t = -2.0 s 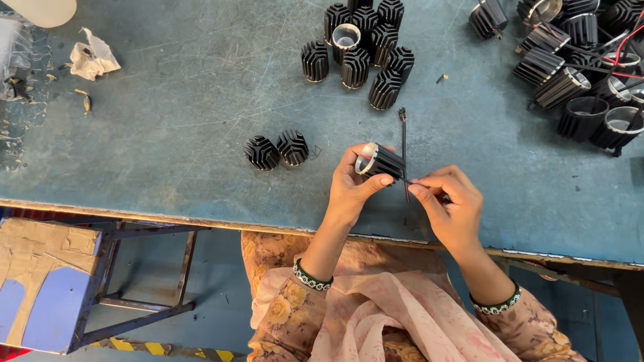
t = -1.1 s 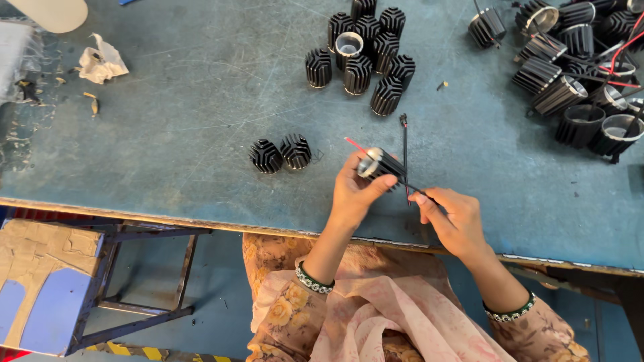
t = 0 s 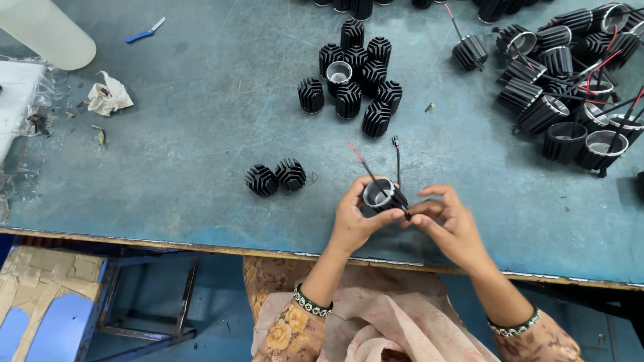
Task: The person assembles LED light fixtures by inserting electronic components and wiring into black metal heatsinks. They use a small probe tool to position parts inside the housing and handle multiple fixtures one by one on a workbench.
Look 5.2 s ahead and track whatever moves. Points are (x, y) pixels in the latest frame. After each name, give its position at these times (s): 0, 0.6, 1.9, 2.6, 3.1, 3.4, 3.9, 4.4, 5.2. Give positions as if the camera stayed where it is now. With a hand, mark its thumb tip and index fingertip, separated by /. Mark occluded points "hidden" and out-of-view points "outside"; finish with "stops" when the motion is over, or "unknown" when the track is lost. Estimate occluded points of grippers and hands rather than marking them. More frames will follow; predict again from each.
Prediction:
black finned heatsink: (384, 196) (405, 210) hidden hidden hidden hidden hidden hidden hidden
black cable with red tip: (373, 178) (416, 193) hidden hidden hidden hidden hidden hidden hidden
black finned heatsink: (388, 95) (388, 95) (388, 95) (393, 164) (350, 170) (335, 169) (334, 173) (331, 170) (327, 178)
black cable with red tip: (399, 173) (399, 173) (399, 173) (399, 173) (400, 180) (414, 146) (411, 209) (388, 218) (387, 223)
left hand: (400, 213)/(387, 184) (420, 232)/(405, 190) (404, 193)/(403, 179) (397, 200)/(377, 160) (353, 180)/(351, 159) (317, 173)/(344, 157) (313, 178)/(348, 165) (304, 177)/(349, 173) (305, 192)/(340, 164)
right hand: (415, 216)/(419, 193) (408, 202)/(407, 197) unknown

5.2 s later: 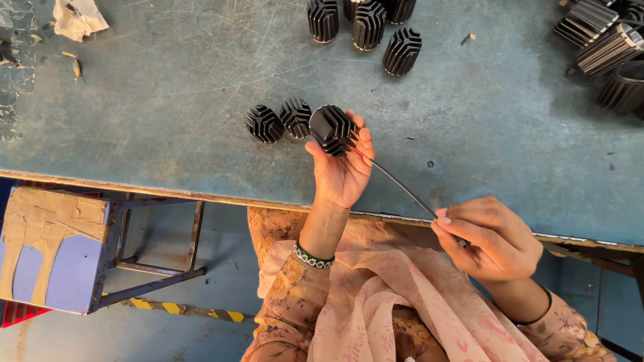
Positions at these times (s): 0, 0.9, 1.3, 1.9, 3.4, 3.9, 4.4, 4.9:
black cable with red tip: (402, 186) (398, 183) (400, 178) (399, 171) (393, 178) (391, 166) (381, 165) (376, 160)
right hand: (435, 213)/(446, 211) (428, 206)/(439, 203) (432, 199)/(443, 198) (433, 193)/(443, 193) (424, 190)/(434, 204) (414, 183)/(432, 188) (401, 180)/(415, 183) (388, 177)/(390, 166)

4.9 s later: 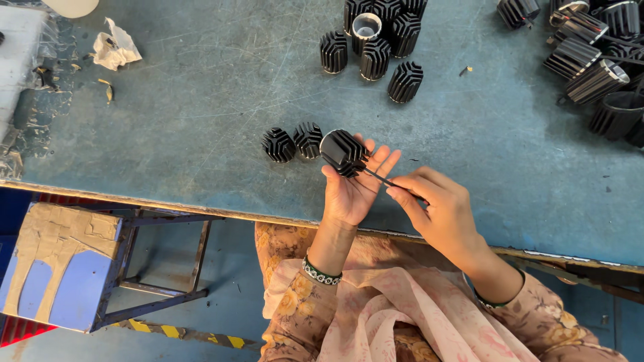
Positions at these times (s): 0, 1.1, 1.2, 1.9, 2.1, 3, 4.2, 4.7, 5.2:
black finned heatsink: (344, 153) (349, 151) (348, 151) (364, 160) (363, 161) (376, 166) (409, 170) (455, 223) (425, 241)
black cable with red tip: (380, 178) (381, 175) (379, 172) (392, 179) (391, 182) (391, 182) (410, 182) (407, 203) (404, 228)
left hand: (322, 171)/(360, 137) (324, 165)/(363, 137) (325, 164)/(363, 137) (350, 175)/(374, 143) (355, 175)/(374, 144) (370, 178)/(383, 147) (410, 187)/(401, 145) (455, 232)/(450, 181) (462, 268)/(441, 218)
right hand: (392, 192)/(394, 181) (392, 185)/(395, 180) (393, 182)/(395, 177) (394, 184)/(399, 182) (393, 186)/(401, 189) (396, 188)/(395, 183) (419, 185)/(410, 185) (424, 209)/(419, 190) (440, 247)/(444, 223)

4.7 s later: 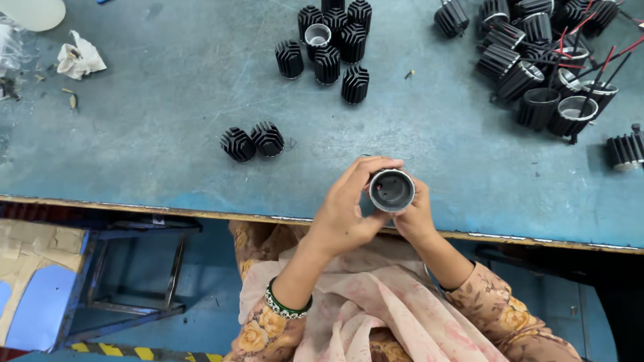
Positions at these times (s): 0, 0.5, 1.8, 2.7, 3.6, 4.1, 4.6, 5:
black finned heatsink: (391, 191) (373, 215) (246, 114) hidden (250, 110) stops
black cable with red tip: (367, 193) (363, 214) (429, 163) (418, 159) (424, 138) (393, 129) (441, 151) (471, 165)
black finned heatsink: (289, 58) (289, 58) (289, 58) (293, 81) (339, 140) (328, 145) (396, 153) (425, 140)
black finned heatsink: (309, 18) (309, 18) (309, 18) (297, 43) (253, 55) stops
black heatsink with silver interior: (318, 40) (318, 40) (318, 40) (309, 69) (316, 67) stops
left hand: (401, 209)/(393, 161) (402, 234)/(387, 196) (269, 113)/(242, 90) (301, 102)/(281, 50) (324, 136)/(342, 121) (320, 143)/(339, 137) (388, 159)/(371, 133) (243, 48)/(257, 34)
right hand: (381, 197)/(378, 181) (395, 229)/(398, 208) (433, 163)/(424, 167) (421, 161)/(412, 162) (436, 134)/(435, 137) (413, 118)/(412, 121) (439, 132)/(425, 140) (462, 124)/(430, 123)

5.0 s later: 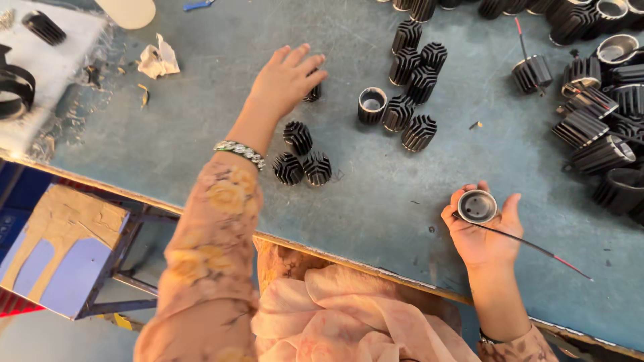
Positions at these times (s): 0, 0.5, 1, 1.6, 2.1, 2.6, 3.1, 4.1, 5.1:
black cable with red tip: (523, 241) (519, 250) (469, 219) (445, 215) (425, 243) (412, 236) (417, 239) (419, 240) (422, 230)
black finned heatsink: (477, 207) (475, 212) (408, 217) (387, 190) (367, 188) (363, 195) (367, 200) (371, 200) (374, 199)
black finned heatsink: (311, 87) (340, 97) stops
left hand: (304, 80)/(320, 69) (348, 109)/(329, 66) (427, 240)/(415, 184) (362, 185)/(387, 172) (342, 182)/(379, 181) (340, 199)/(375, 178) (357, 216)/(371, 178) (363, 216)/(373, 175) (370, 215)/(377, 179)
right hand: (520, 194)/(484, 186) (518, 200)/(486, 191) (454, 199)/(418, 196) (450, 237)/(446, 226) (439, 252)/(446, 249) (428, 251)/(435, 255) (430, 253)/(437, 256) (434, 254)/(439, 255) (443, 242)/(447, 244)

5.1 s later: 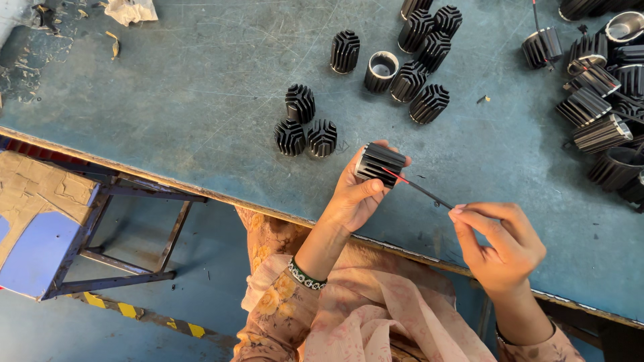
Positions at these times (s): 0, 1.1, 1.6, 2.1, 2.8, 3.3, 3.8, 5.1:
black cable with red tip: (435, 198) (441, 197) (426, 193) (429, 194) (427, 202) (473, 191) (485, 187) (450, 202)
black finned heatsink: (380, 165) (381, 166) (388, 170) (390, 173) (391, 172) (251, 80) (285, 107) (285, 107)
black heatsink with silver interior: (381, 71) (381, 71) (381, 71) (381, 71) (381, 71) (381, 71) (381, 71) (385, 156)
left hand: (380, 182)/(385, 144) (384, 185)/(388, 146) (394, 189)/(392, 150) (396, 194)/(393, 153) (399, 192)/(397, 156) (268, 103)/(226, 40) (321, 72)/(301, 21) (361, 137)/(394, 141)
right hand: (455, 210)/(462, 211) (457, 210)/(466, 206) (439, 201)/(445, 196) (438, 201)/(447, 198) (435, 207)/(443, 205) (484, 209)/(483, 209) (491, 204)/(489, 204) (462, 212)/(472, 219)

